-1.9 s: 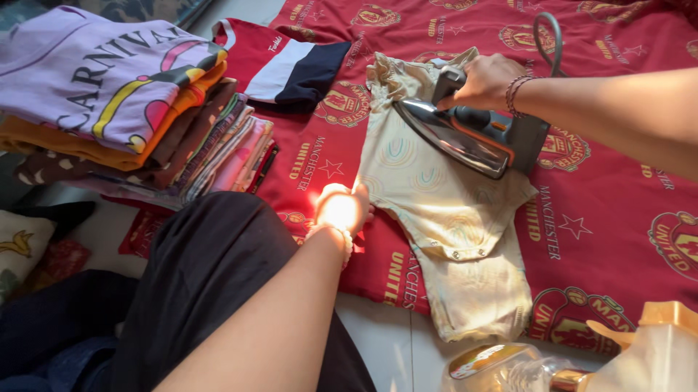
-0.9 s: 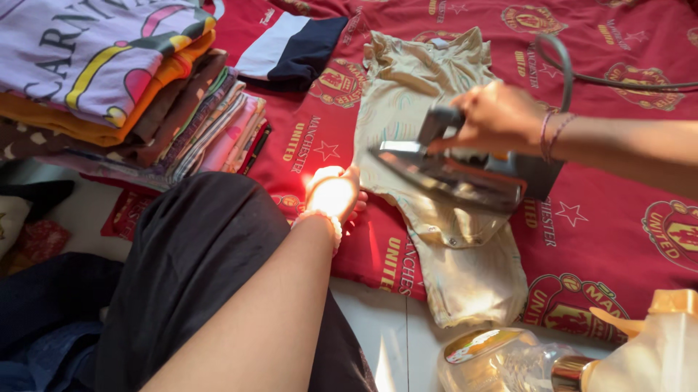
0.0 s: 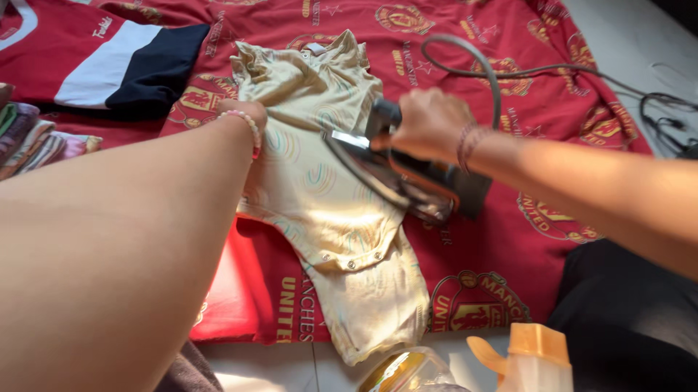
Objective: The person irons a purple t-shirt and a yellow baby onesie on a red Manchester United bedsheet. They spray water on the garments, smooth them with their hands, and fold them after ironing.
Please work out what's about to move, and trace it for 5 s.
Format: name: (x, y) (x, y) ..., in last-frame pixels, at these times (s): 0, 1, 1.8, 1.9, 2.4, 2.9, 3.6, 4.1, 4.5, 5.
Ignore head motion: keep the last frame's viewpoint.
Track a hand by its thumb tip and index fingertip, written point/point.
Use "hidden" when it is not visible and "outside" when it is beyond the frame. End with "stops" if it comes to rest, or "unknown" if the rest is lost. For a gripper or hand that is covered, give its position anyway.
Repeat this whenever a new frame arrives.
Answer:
black and steel clothes iron: (406, 170) (401, 136) (343, 176) (345, 205) (359, 229) (366, 254) (430, 182) (551, 142) (568, 138) (568, 138)
yellow baby onesie: (322, 191) (337, 207) (304, 233) (295, 237) (295, 271) (295, 271) (295, 271) (333, 241) (344, 242) (371, 354)
left hand: (257, 107)/(239, 115) (269, 184)/(253, 201) (221, 207)/(229, 226) (210, 208)/(219, 225) (281, 254)/(280, 269) (261, 260)/(270, 274) (281, 271)/(277, 263) (331, 252)/(280, 241) (321, 261)/(298, 246) (344, 310)/(337, 305)
right hand: (372, 147)/(411, 130) (360, 111)/(399, 97) (316, 157)/(328, 132) (326, 189)/(339, 160) (321, 195)/(358, 158) (320, 212)/(360, 178) (408, 112)/(423, 122) (553, 135)/(555, 136) (542, 222)/(539, 209) outside

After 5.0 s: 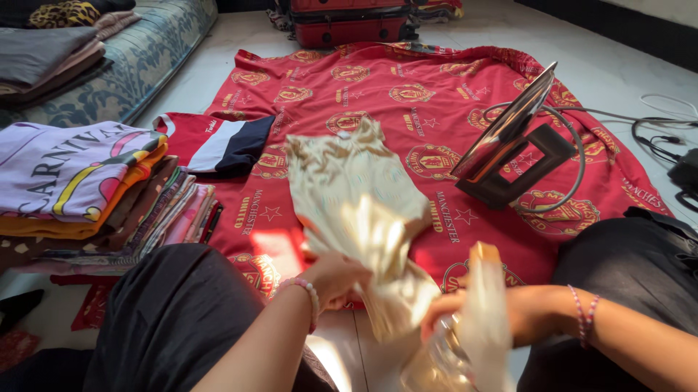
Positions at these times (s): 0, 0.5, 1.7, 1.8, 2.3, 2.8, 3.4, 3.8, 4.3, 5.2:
black and steel clothes iron: (515, 145) (515, 145) (515, 145) (515, 145) (515, 145) (515, 145) (457, 138) (368, 199) (364, 192) (345, 206)
yellow baby onesie: (362, 215) (364, 229) (392, 248) (392, 247) (375, 230) (376, 236) (368, 239) (367, 252) (370, 247) (351, 251)
left hand: (372, 277)/(369, 279) (323, 245)/(303, 230) (331, 183)/(329, 185) (332, 174)/(331, 177) (299, 169)/(296, 184) (311, 210)/(294, 220) (301, 226)/(298, 247) (290, 233)/(279, 241) (298, 239)/(289, 242) (290, 235)/(286, 248)
right hand: (468, 373)/(426, 342) (424, 219)/(435, 202) (401, 169)/(402, 152) (403, 164)/(400, 157) (376, 147)/(381, 124) (465, 205)/(490, 196) (454, 119)/(461, 122) (350, 183)/(370, 172) (348, 179)/(374, 165) (328, 187)/(347, 173)

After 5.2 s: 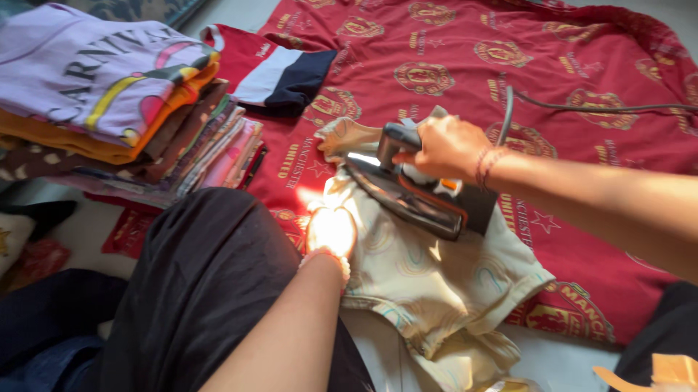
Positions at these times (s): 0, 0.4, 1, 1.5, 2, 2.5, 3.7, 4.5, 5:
black and steel clothes iron: (418, 189) (445, 170) (502, 172) (499, 154) (540, 226) (662, 144) outside stops
yellow baby onesie: (425, 253) (445, 250) (435, 238) (431, 237) (420, 231) (416, 235) (434, 231) (440, 227) (437, 223)
left hand: (339, 203)/(330, 215) (339, 199)/(330, 213) (337, 194)/(329, 214) (333, 188)/(327, 211) (336, 191)/(324, 202) (353, 217)/(323, 204) (473, 349)/(466, 320) (467, 307)/(464, 299) (445, 292)/(446, 297)
right hand: (397, 159)/(421, 146) (427, 139)/(457, 134) (477, 146)/(514, 146) (472, 126)/(509, 127) (528, 193)/(529, 181) (666, 164)/(668, 157) (549, 283)/(529, 299) (565, 348)/(535, 331) (513, 284)/(493, 279)

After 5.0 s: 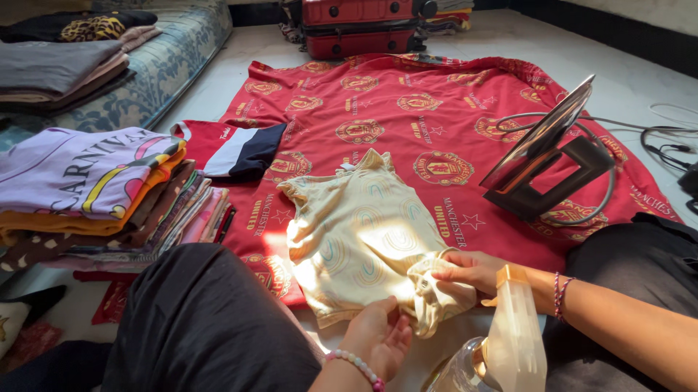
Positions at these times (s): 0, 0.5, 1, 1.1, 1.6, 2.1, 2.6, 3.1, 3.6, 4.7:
yellow baby onesie: (369, 240) (363, 239) (364, 235) (364, 234) (365, 233) (365, 227) (369, 225) stops
left hand: (390, 297)/(393, 302) (382, 300)/(389, 306) (393, 278)/(395, 288) (388, 281)/(390, 288) (401, 272)/(400, 276) (386, 255)/(392, 256) (411, 244)/(408, 260) (450, 259)/(443, 249) (455, 239)/(446, 241) (457, 252)/(446, 243)
right hand: (432, 272)/(422, 275) (438, 278)/(426, 277) (457, 235)/(433, 261) (459, 241)/(436, 265) (465, 240)/(441, 248) (466, 243)/(439, 252) (488, 236)/(467, 236) (505, 237)/(489, 230) (498, 243)/(491, 241) (473, 251)/(463, 258)

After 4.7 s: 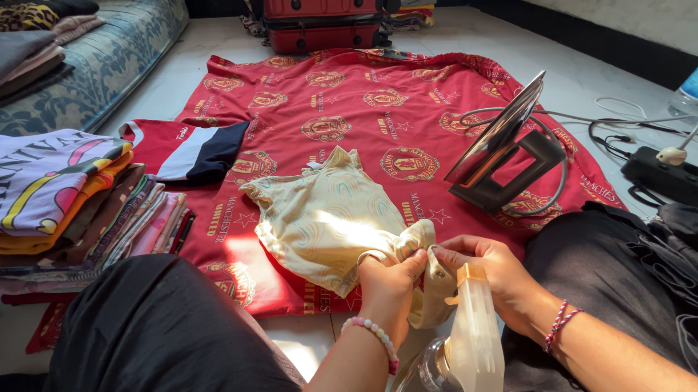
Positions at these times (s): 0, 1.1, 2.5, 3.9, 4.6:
left hand: (424, 250)/(413, 242) (421, 252)/(402, 250) (407, 241)/(397, 238) (413, 246)/(407, 245) (416, 244)/(406, 250)
right hand: (440, 250)/(430, 256) (422, 252)/(414, 255) (423, 249)/(424, 255) (429, 255)/(419, 256) (417, 249)/(401, 255)

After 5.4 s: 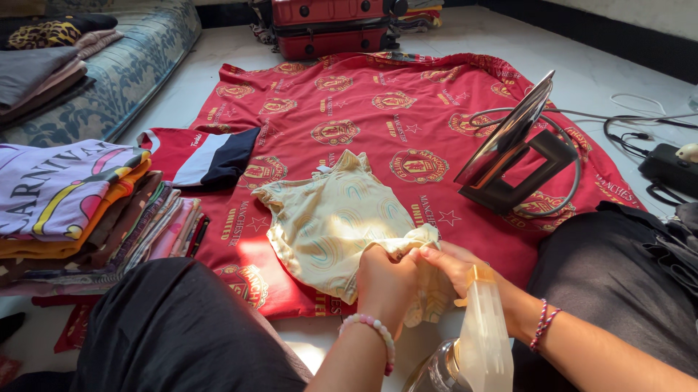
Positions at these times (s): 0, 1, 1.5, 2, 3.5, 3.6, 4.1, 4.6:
left hand: (417, 250)/(402, 257) (400, 233)/(404, 238) (392, 230)/(393, 233) (387, 238)/(391, 240) (421, 268)/(409, 259) (422, 268)/(410, 259) (398, 279)/(398, 287) (391, 258)/(388, 248)
right hand: (428, 250)/(408, 252) (429, 236)/(427, 236) (430, 272)/(410, 253) (424, 280)/(406, 263) (420, 265)/(411, 274) (418, 268)/(410, 275) (448, 244)/(440, 245) (429, 228)/(410, 229)

